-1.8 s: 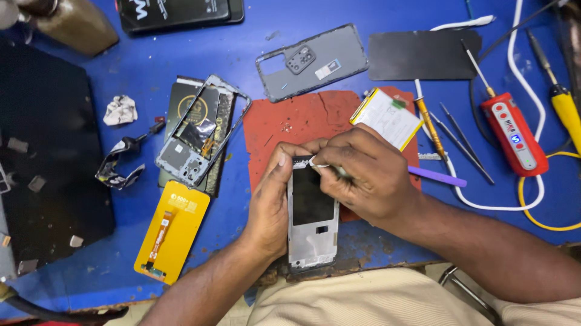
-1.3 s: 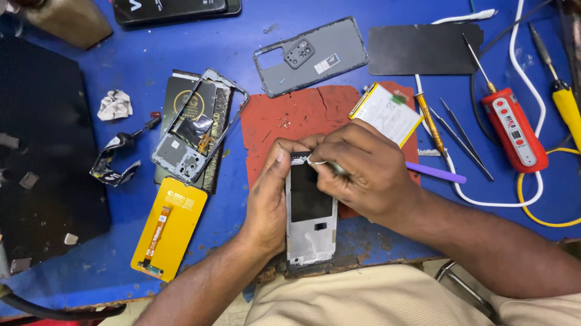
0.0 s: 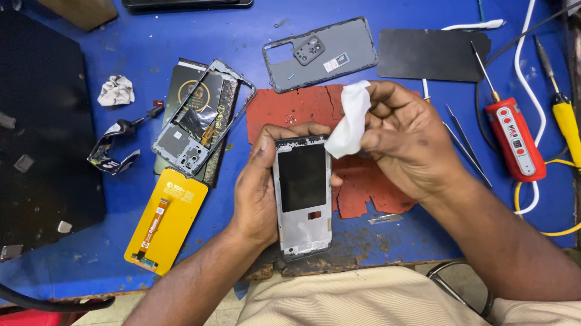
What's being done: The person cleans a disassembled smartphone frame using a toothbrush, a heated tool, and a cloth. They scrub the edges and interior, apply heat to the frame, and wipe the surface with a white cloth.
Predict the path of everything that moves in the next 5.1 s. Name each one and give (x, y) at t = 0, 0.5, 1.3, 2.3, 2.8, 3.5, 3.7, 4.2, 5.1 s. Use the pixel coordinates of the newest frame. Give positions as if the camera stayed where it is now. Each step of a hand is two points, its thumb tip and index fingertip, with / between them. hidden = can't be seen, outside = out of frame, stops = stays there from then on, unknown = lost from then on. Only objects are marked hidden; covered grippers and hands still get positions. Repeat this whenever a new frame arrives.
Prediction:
silver and black phone chassis: (303, 197) (300, 198) (309, 201) (315, 203) stops
small white cloth: (350, 120) (375, 146) (317, 153) stops
left hand: (263, 135)/(297, 141) (258, 140)/(292, 144) (279, 144)/(307, 149) (286, 143)/(312, 150) (284, 143)/(312, 153) (278, 145)/(308, 154) stops
right hand: (368, 133)/(366, 101) (365, 146)/(378, 144) (327, 162)/(326, 150) (329, 161)/(329, 151) (329, 158)/(328, 150) (325, 160)/(324, 151) stops

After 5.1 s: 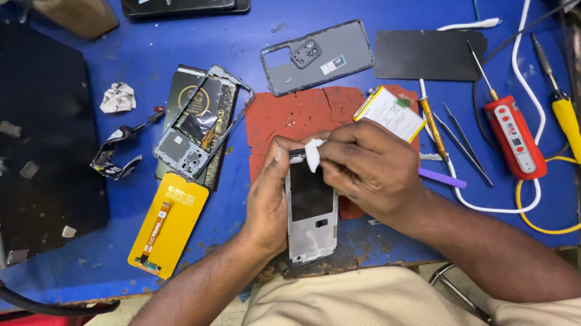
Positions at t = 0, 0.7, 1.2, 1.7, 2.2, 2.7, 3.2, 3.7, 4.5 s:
silver and black phone chassis: (311, 207) (315, 208) (316, 207) (315, 207) (315, 206) (312, 207) (304, 207) (302, 206) (297, 245)
small white cloth: (313, 154) (316, 157) (319, 156) (317, 153) (317, 154) (340, 142) (391, 95) (391, 119) hidden
blue-grey phone midframe: (203, 123) (203, 123) (203, 123) (203, 123) (203, 123) hidden hidden hidden (187, 128)
left hand: (275, 148)/(306, 157) (278, 147)/(309, 156) (280, 150)/(310, 158) (278, 147)/(308, 156) (281, 148)/(310, 156) (274, 146)/(308, 152) (259, 142)/(297, 151) (259, 141)/(297, 147) (298, 200)/(329, 211)
right hand: (323, 159)/(323, 151) (324, 159)/(323, 152) (327, 160)/(326, 150) (324, 159)/(323, 150) (325, 161)/(324, 152) (343, 147)/(343, 140) (389, 101)/(396, 90) (391, 127)/(402, 100) (227, 147)/(144, 117)

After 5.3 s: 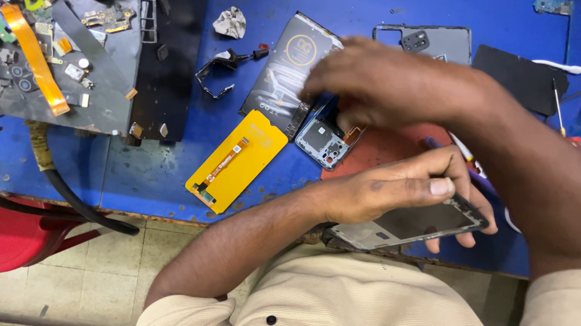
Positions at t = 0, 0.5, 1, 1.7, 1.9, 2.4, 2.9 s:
silver and black phone chassis: (406, 224) (402, 210) (383, 190) (395, 178) (402, 182) (372, 141) (378, 94)
blue-grey phone midframe: (334, 129) (351, 113) stops
display panel with black front and silver back: (290, 72) (285, 82) (418, 8) (484, 114) (491, 121) outside (471, 130)
yellow-backed display panel: (236, 161) (238, 161) (248, 172) stops
left hand: (446, 185)/(449, 203) (433, 158)/(439, 183) (425, 139)/(420, 141) (420, 156)/(401, 120) (430, 159)/(413, 124) (332, 68)/(370, 76) (307, 66)/(336, 24)
right hand: (344, 124)/(296, 88) (302, 59)/(273, 42) (497, 20)/(500, 10) (540, 125)/outside (529, 174)/(543, 93) (541, 183)/(573, 90) (431, 189)/(507, 143)

